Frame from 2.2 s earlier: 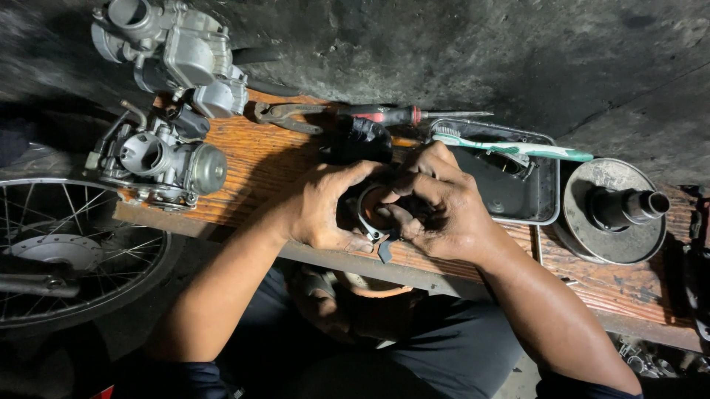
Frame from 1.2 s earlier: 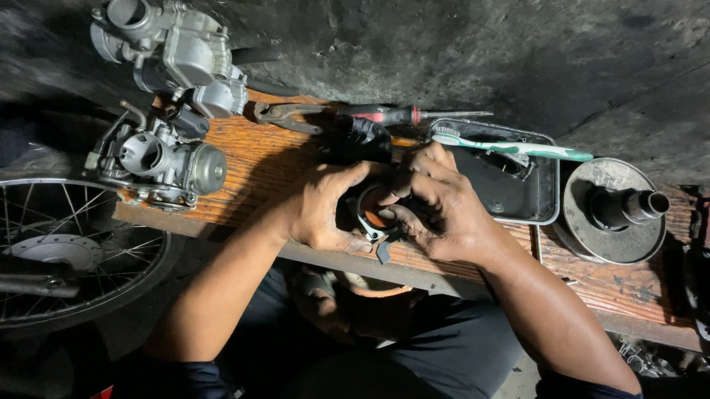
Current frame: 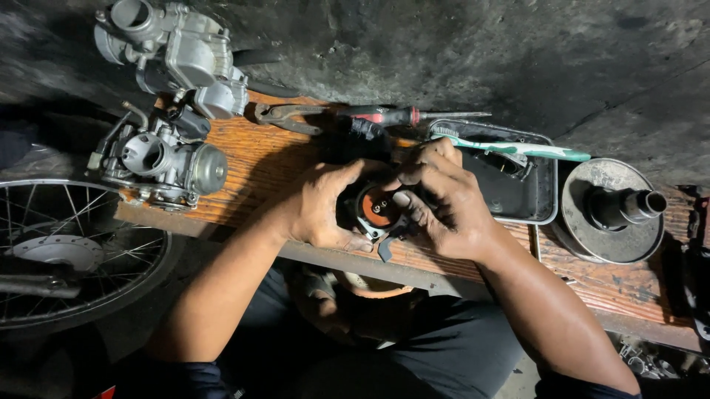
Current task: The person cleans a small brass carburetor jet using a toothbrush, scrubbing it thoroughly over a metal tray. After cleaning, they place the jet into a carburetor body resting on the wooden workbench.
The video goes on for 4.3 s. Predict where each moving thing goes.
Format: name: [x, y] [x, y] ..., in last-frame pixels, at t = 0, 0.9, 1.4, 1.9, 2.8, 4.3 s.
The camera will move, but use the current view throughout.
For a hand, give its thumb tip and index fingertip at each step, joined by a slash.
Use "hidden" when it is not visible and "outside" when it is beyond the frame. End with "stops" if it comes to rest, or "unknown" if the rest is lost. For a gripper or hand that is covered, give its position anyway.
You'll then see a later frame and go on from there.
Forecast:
left hand: [378, 249]/[382, 181] [383, 249]/[381, 184] [384, 250]/[373, 180] [383, 249]/[377, 185] [398, 252]/[376, 189] [353, 225]/[360, 180]
right hand: [394, 196]/[390, 190] [390, 210]/[400, 202] [389, 209]/[394, 202] [391, 211]/[395, 202] [386, 210]/[391, 203] [403, 207]/[404, 203]

